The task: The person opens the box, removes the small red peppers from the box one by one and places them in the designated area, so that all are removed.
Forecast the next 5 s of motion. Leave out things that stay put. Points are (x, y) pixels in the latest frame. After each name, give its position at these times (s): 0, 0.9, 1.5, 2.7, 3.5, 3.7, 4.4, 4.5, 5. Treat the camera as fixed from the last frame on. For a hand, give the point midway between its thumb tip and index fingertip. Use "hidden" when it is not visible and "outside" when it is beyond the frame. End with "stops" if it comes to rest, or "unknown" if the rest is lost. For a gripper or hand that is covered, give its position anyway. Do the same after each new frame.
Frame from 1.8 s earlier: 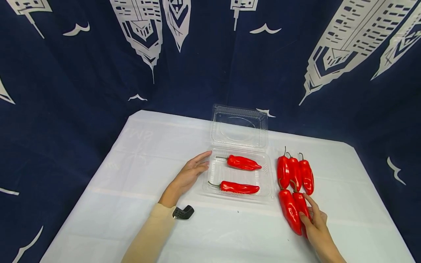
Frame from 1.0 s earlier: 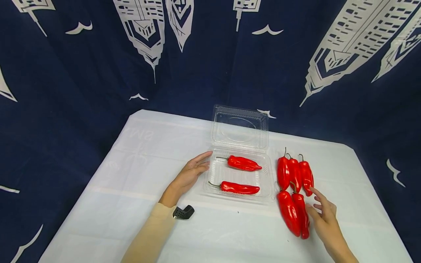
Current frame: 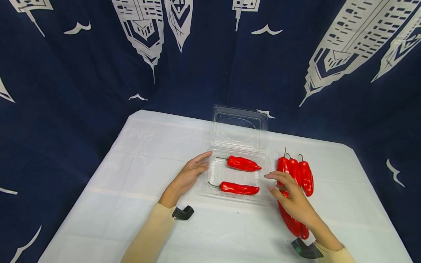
small red pepper: (239, 188) (239, 188) (238, 188) (240, 181) (247, 174) (251, 174) (270, 175) (274, 177) (299, 190)
right hand: (271, 184) (242, 186) (238, 186) (241, 179) (248, 173) (252, 172) (271, 172) (276, 173) (298, 184)

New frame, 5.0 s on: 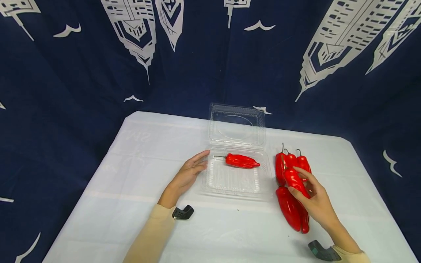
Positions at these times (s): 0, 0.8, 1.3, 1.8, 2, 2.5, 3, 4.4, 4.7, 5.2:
small red pepper: (297, 186) (320, 206) (321, 212) (317, 212) (317, 213) (315, 212) (311, 214) stops
right hand: (296, 179) (320, 191) (323, 196) (321, 197) (320, 199) (319, 199) (321, 198) (255, 162) (243, 158) (240, 161)

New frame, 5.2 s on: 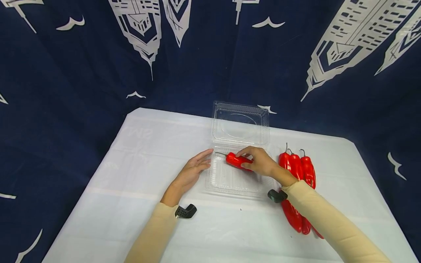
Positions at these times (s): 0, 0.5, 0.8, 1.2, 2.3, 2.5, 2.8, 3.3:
small red pepper: (241, 162) (240, 167) (241, 167) (244, 166) (286, 157) (297, 160) (311, 164) (322, 169)
right hand: (244, 161) (243, 165) (242, 164) (245, 161) (290, 149) (301, 151) (314, 155) (327, 161)

